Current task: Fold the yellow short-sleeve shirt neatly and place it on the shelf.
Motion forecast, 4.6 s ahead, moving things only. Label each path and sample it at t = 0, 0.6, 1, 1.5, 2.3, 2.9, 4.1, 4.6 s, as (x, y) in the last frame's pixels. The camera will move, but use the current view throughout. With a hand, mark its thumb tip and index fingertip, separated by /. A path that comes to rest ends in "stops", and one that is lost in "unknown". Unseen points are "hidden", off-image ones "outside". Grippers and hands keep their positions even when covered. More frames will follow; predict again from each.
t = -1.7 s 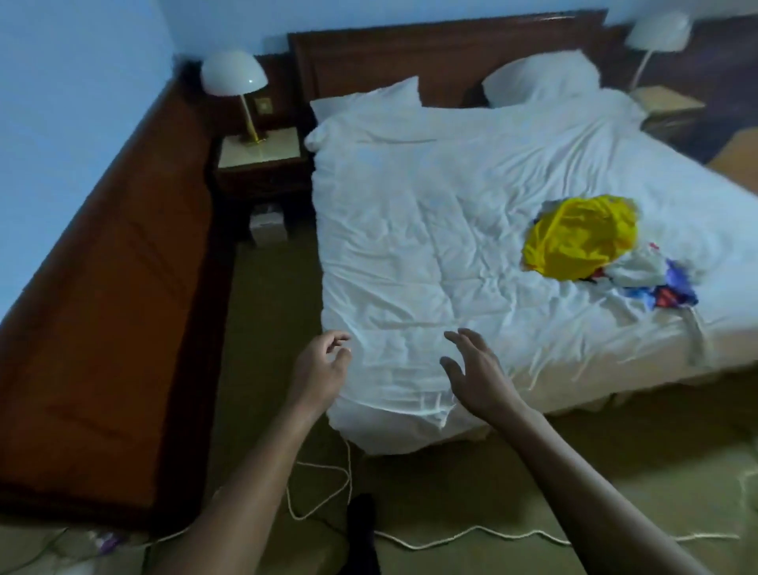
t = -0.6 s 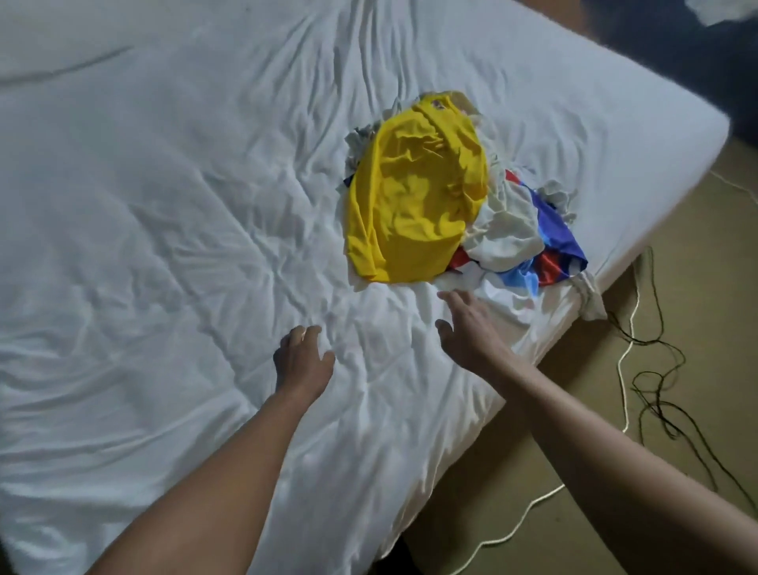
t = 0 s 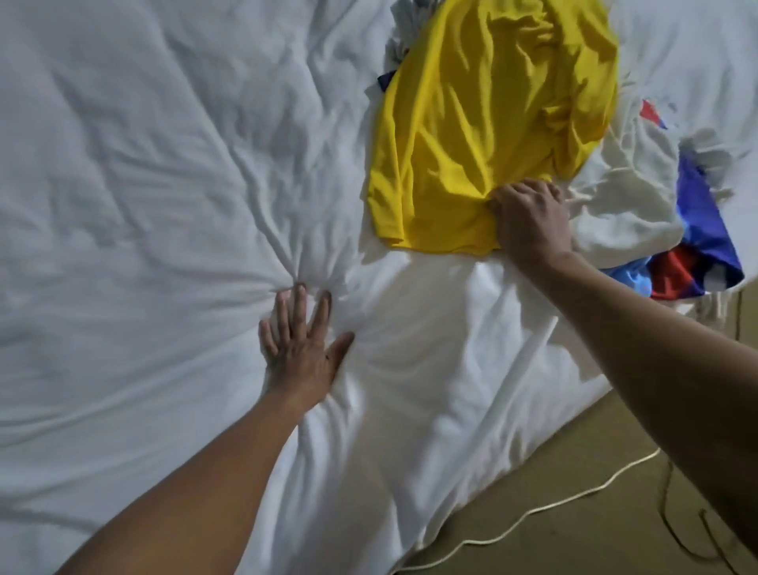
yellow short-sleeve shirt: (491, 119) (457, 267) hidden hidden hidden hidden outside (54, 265)
left hand: (344, 334)/(321, 296) (337, 506)/(314, 324) unknown
right hand: (496, 207)/(500, 211) (325, 394)/(325, 406) unknown

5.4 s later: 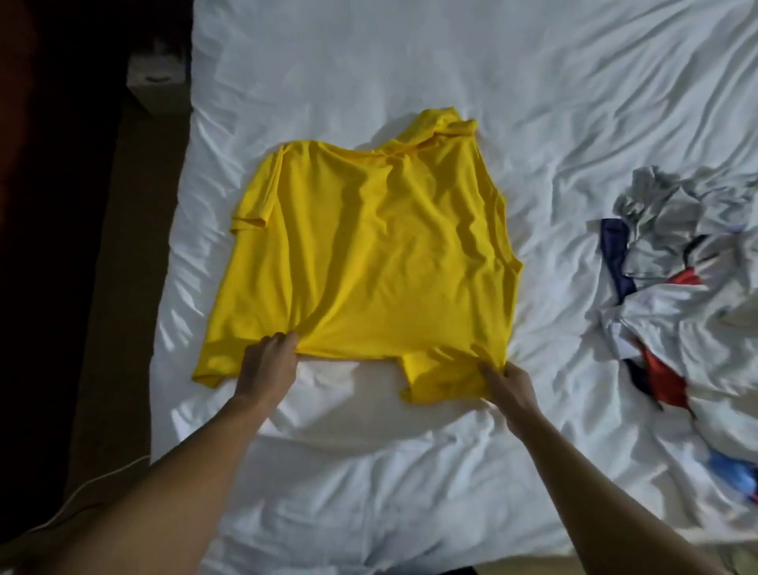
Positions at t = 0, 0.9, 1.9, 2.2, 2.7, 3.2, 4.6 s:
yellow short-sleeve shirt: (373, 261) (373, 331) (350, 331) (352, 317) (330, 325) (309, 321) (344, 317)
left hand: (286, 367)/(291, 355) (253, 438)/(257, 422) (209, 377)/(190, 365) (230, 304)/(212, 282) (161, 219)/(161, 220) (206, 384)/(205, 379) (365, 410)/(353, 375)
right hand: (478, 362)/(483, 377) (475, 437)/(486, 402) (275, 429)/(301, 389) (282, 328)/(291, 298) (281, 264)/(283, 235) (200, 227)/(216, 204) (493, 355)/(508, 325)

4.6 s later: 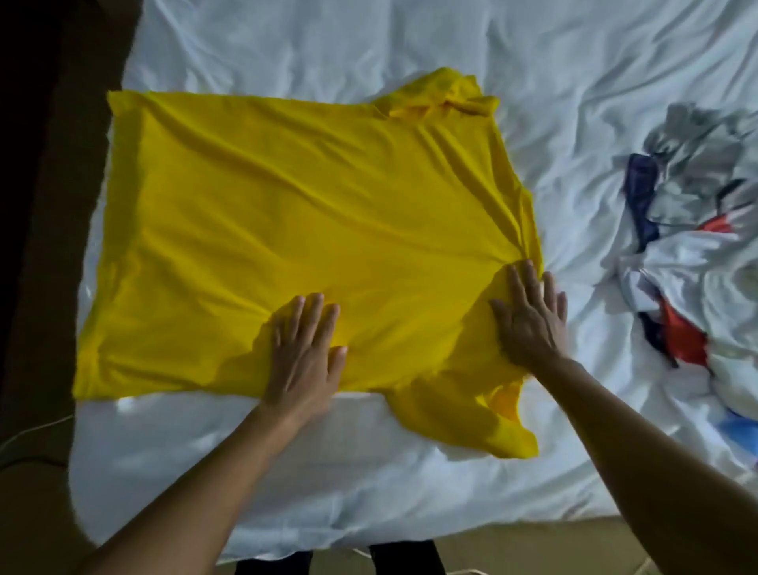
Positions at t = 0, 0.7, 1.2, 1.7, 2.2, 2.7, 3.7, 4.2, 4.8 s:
yellow short-sleeve shirt: (326, 243) (355, 234) (339, 226) (352, 255) (338, 249) (334, 232) (334, 219) (336, 226) (350, 244)
left hand: (345, 352)/(333, 313) (403, 269)/(404, 279) (366, 321)/(356, 324) (360, 390)/(354, 348) (283, 373)/(291, 361) (283, 296)/(271, 288) (131, 255)/(128, 258) (114, 252)/(122, 267) (202, 285)/(194, 249)
right hand: (497, 299)/(516, 267) (525, 305)/(521, 307) (516, 312)/(526, 314) (464, 377)/(474, 297) (427, 324)/(432, 298) (449, 212)/(478, 185) (396, 281)/(400, 271) (499, 291)/(512, 310) (510, 303)/(534, 292)

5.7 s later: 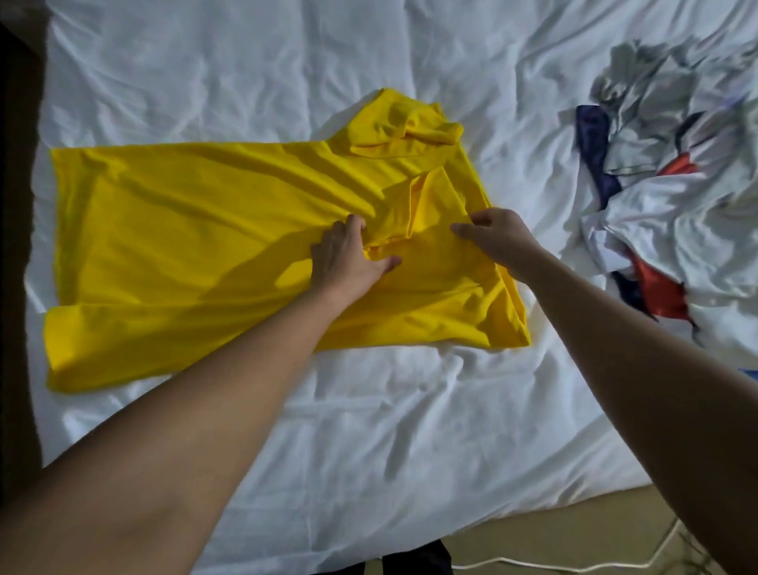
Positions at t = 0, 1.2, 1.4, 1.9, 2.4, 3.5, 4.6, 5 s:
yellow short-sleeve shirt: (290, 243) (299, 243) (298, 246) (301, 245) (302, 244) (303, 253) (284, 251) (279, 252)
left hand: (396, 256)/(364, 230) (339, 297)/(337, 283) (365, 287)/(346, 284) (368, 283)/(356, 303) (304, 330)/(291, 301) (298, 339)/(299, 320) (61, 376)/(51, 382) (80, 390)/(57, 361)
right hand: (452, 220)/(463, 221) (477, 295)/(468, 274) (447, 291)/(459, 274) (461, 285)/(464, 280) (501, 317)/(507, 313) (442, 340)/(439, 319) (275, 301)/(286, 292) (278, 302)/(286, 289)

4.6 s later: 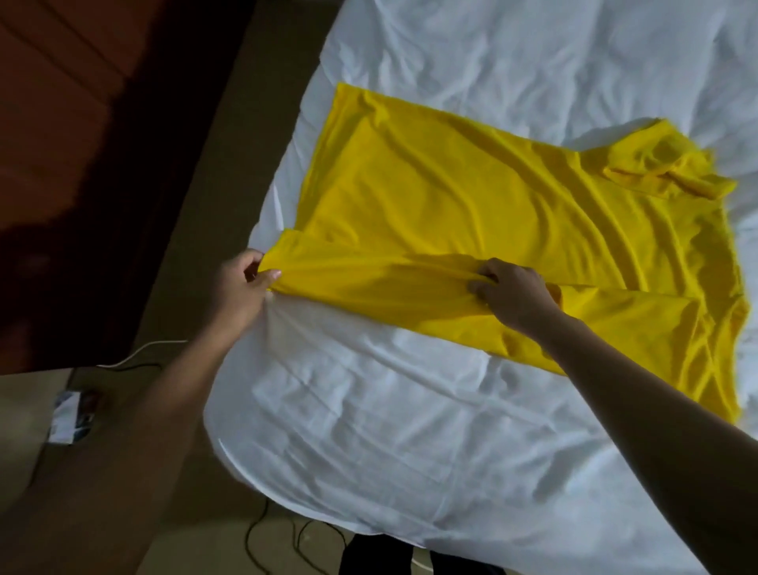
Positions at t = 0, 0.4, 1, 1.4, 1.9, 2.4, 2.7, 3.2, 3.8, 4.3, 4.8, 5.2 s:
yellow short-sleeve shirt: (503, 243) (500, 242) (475, 229) (468, 219) (471, 221) (486, 235) (501, 240) (514, 250) (548, 249) (499, 259) (513, 260) (517, 267)
left hand: (281, 274)/(273, 275) (286, 291)/(280, 260) (245, 269)/(248, 261) (262, 262)/(268, 277) (284, 257)/(279, 268) (357, 284)/(349, 259) (469, 323)/(471, 290) (566, 207)/(564, 193) (650, 133)/(638, 132) (555, 291)/(573, 265) (565, 299)/(581, 282) (600, 261)/(599, 241)
right hand: (471, 285)/(479, 279) (471, 286)/(479, 277) (329, 255)/(338, 241) (291, 242)/(311, 242) (307, 224)/(332, 224) (434, 269)/(445, 243) (553, 319)/(568, 286) (682, 236)/(707, 216) outside (634, 349)/(650, 300) (718, 337)/(719, 330) (747, 236)/outside

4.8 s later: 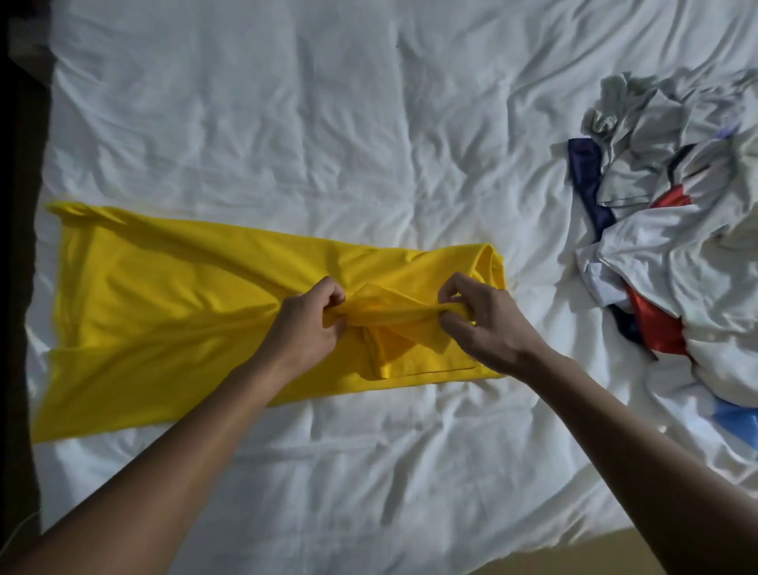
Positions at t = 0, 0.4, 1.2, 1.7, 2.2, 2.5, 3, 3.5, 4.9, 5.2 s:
yellow short-sleeve shirt: (272, 314) (279, 319) (281, 318) (277, 313) (281, 309) (279, 312) (302, 312) (288, 319) (295, 328) (295, 329)
left hand: (345, 323)/(343, 307) (359, 277)/(348, 262) (342, 255)/(338, 242) (339, 233)/(328, 229) (369, 265)/(359, 253) (361, 279)/(355, 262) (205, 278)/(222, 251) (119, 260)/(131, 250) (82, 376)/(97, 341) (49, 307)/(37, 307)
right hand: (446, 317)/(445, 311) (444, 218)/(450, 190) (461, 259)/(475, 281) (463, 216)/(480, 220) (458, 240)/(462, 248) (452, 268)/(461, 252) (324, 307)/(309, 273) (346, 265)/(333, 257) (361, 322)/(341, 310) (299, 317)/(293, 294)

